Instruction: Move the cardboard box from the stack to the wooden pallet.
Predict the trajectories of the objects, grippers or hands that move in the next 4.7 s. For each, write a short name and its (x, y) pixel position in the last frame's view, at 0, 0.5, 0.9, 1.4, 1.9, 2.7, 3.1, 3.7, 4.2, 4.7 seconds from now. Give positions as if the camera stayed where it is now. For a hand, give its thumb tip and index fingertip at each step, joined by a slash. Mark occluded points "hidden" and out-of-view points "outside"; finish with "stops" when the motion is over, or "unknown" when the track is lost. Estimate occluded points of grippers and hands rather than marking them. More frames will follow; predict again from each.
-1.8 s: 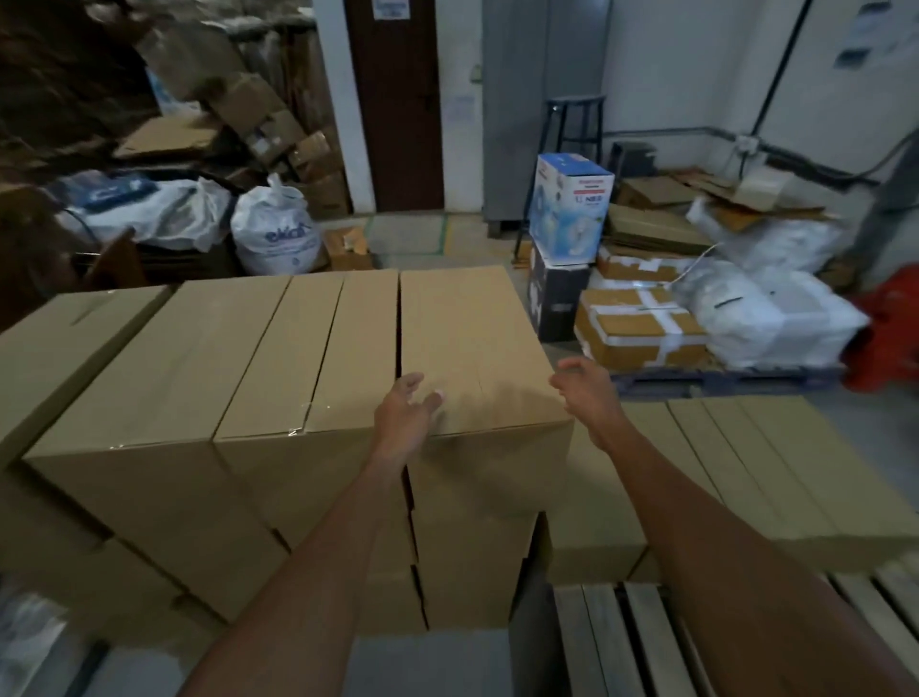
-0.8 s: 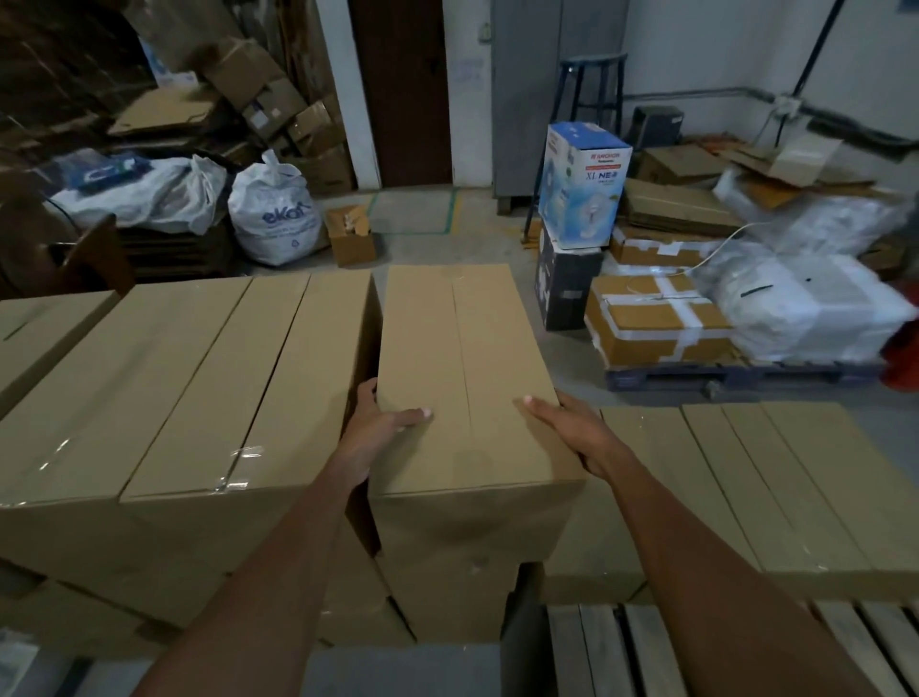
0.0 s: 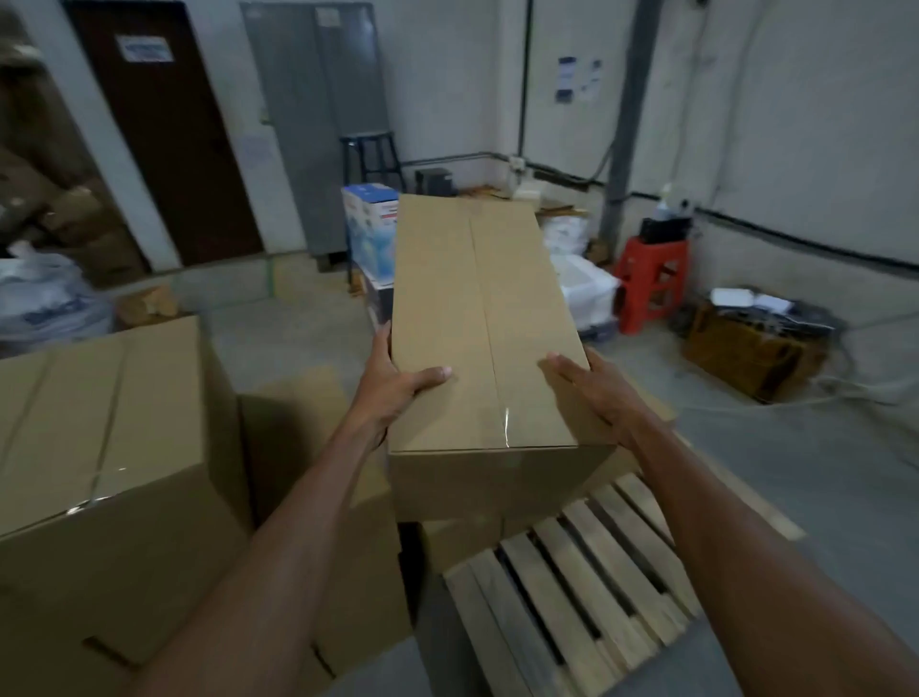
plain brown cardboard box: (485, 345) (853, 412) outside outside (876, 307) (739, 348) (698, 366) (695, 375) (733, 361) (733, 361)
left hand: (452, 372)/(405, 323) (808, 427)/(739, 362) outside/(898, 371) outside/(867, 338) (854, 321)/(805, 310) (737, 360)/(695, 361) (690, 385)/(662, 379) (684, 397)/(663, 390) (709, 376)/(694, 375) (798, 254)/(794, 251)
right hand: (554, 355)/(553, 354) outside/(912, 428) outside outside (897, 312)/(888, 311) (750, 359)/(747, 358) (708, 375)/(705, 370) (703, 388)/(700, 381) (722, 367)/(716, 365) (802, 244)/(802, 241)

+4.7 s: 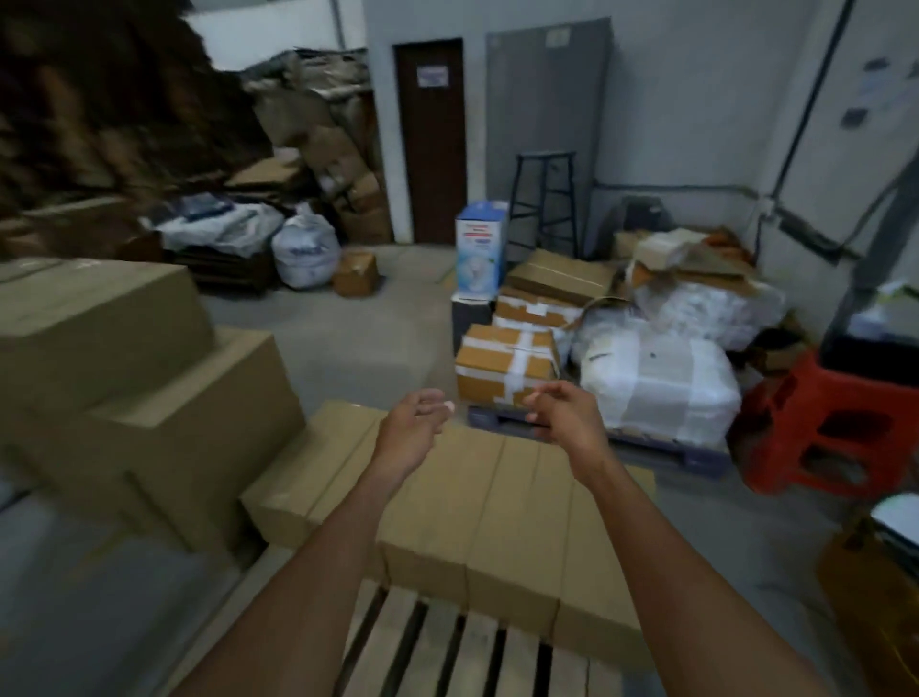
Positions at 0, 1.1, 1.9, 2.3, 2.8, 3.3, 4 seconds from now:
taped brown cardboard box with dark seam: (122, 331) (122, 331) (122, 331) (122, 331) (109, 329) (127, 334) (95, 296)
left hand: (450, 406)/(445, 398) outside outside outside outside outside/(0, 300) outside
right hand: (531, 403)/(530, 398) outside outside outside (21, 306)/(58, 302) (46, 312)/(73, 315) (12, 279)/(34, 272)

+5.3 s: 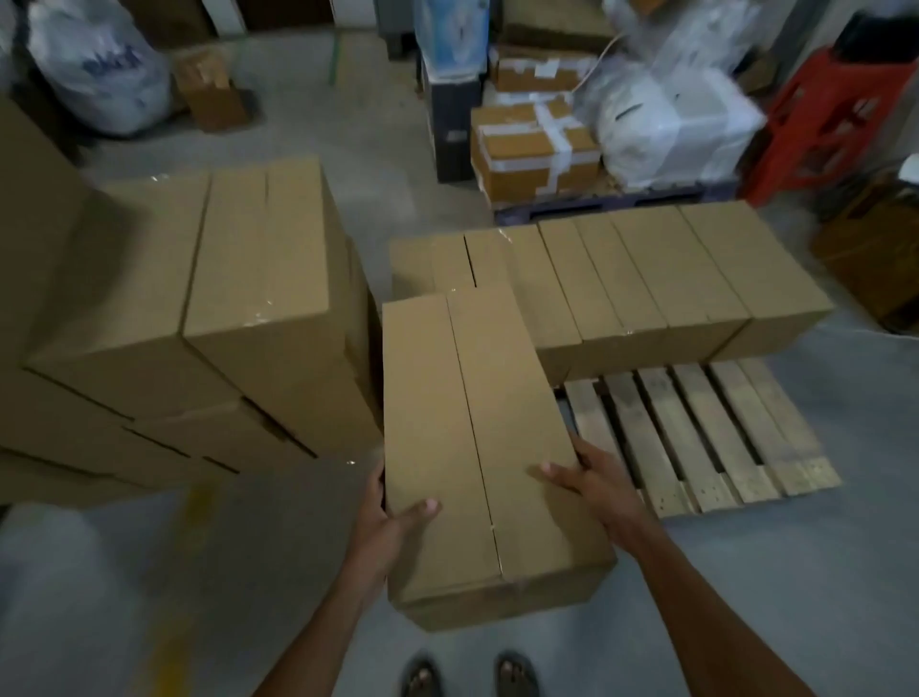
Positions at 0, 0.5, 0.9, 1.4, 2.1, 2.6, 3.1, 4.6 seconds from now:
taped brown cardboard box with dark seam: (477, 448) (485, 484) (477, 469) (484, 466) (457, 461) stops
clear-taped brown cardboard box: (32, 216) (32, 216) (32, 216) (32, 216) (32, 216) (32, 216) (32, 216) outside
left hand: (440, 505)/(398, 456) (468, 546)/(433, 510) (452, 540)/(429, 501) (449, 517)/(432, 492) (268, 308)/(261, 289) outside outside outside
right hand: (544, 468)/(546, 435) (531, 511)/(538, 483) (522, 502)/(529, 475) (526, 497)/(539, 474) (390, 256)/(385, 259) outside outside outside

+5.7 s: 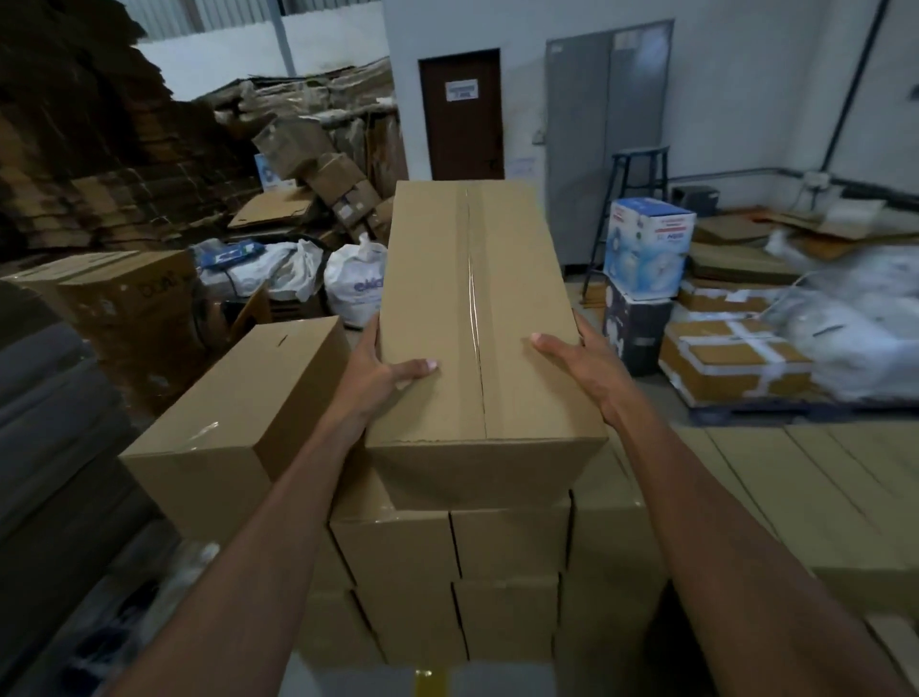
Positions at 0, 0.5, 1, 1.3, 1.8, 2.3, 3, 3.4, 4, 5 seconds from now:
clear-taped brown cardboard box: (477, 331) (719, 507) outside outside outside outside outside outside outside outside
left hand: (436, 363)/(399, 311) (718, 560)/(613, 464) outside outside outside outside outside outside outside outside
right hand: (535, 333)/(549, 311) (891, 556)/(884, 501) outside unknown

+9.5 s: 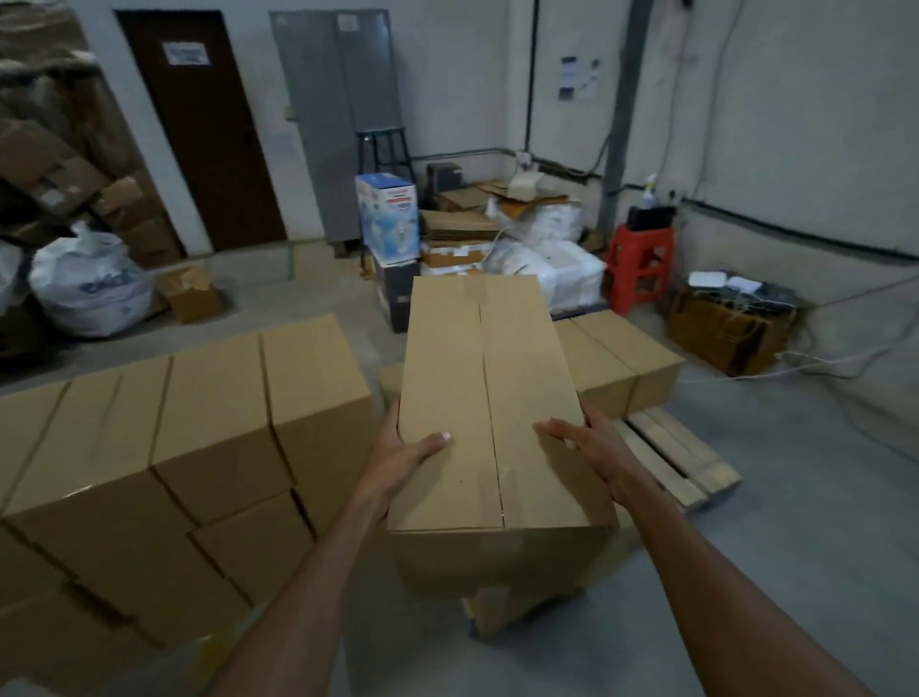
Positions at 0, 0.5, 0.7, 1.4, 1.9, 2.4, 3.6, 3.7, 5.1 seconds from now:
taped brown cardboard box: (491, 420) (715, 437) (727, 439) (712, 420) (672, 468) (627, 470) (595, 449) stops
left hand: (449, 435)/(418, 396) (733, 437)/(667, 401) (751, 432)/(685, 402) (727, 407)/(679, 398) (687, 472)/(653, 461) (644, 471)/(611, 462) (637, 345)/(630, 344) (630, 370)/(623, 368) (334, 436)/(326, 439)
right hand: (543, 422)/(555, 399) (825, 429)/(825, 406) (837, 420)/(833, 399) (775, 383)/(766, 369) (721, 438)/(710, 422) (671, 443)/(663, 430) (663, 306)/(656, 305) (655, 322)/(650, 320) (380, 392)/(377, 390)

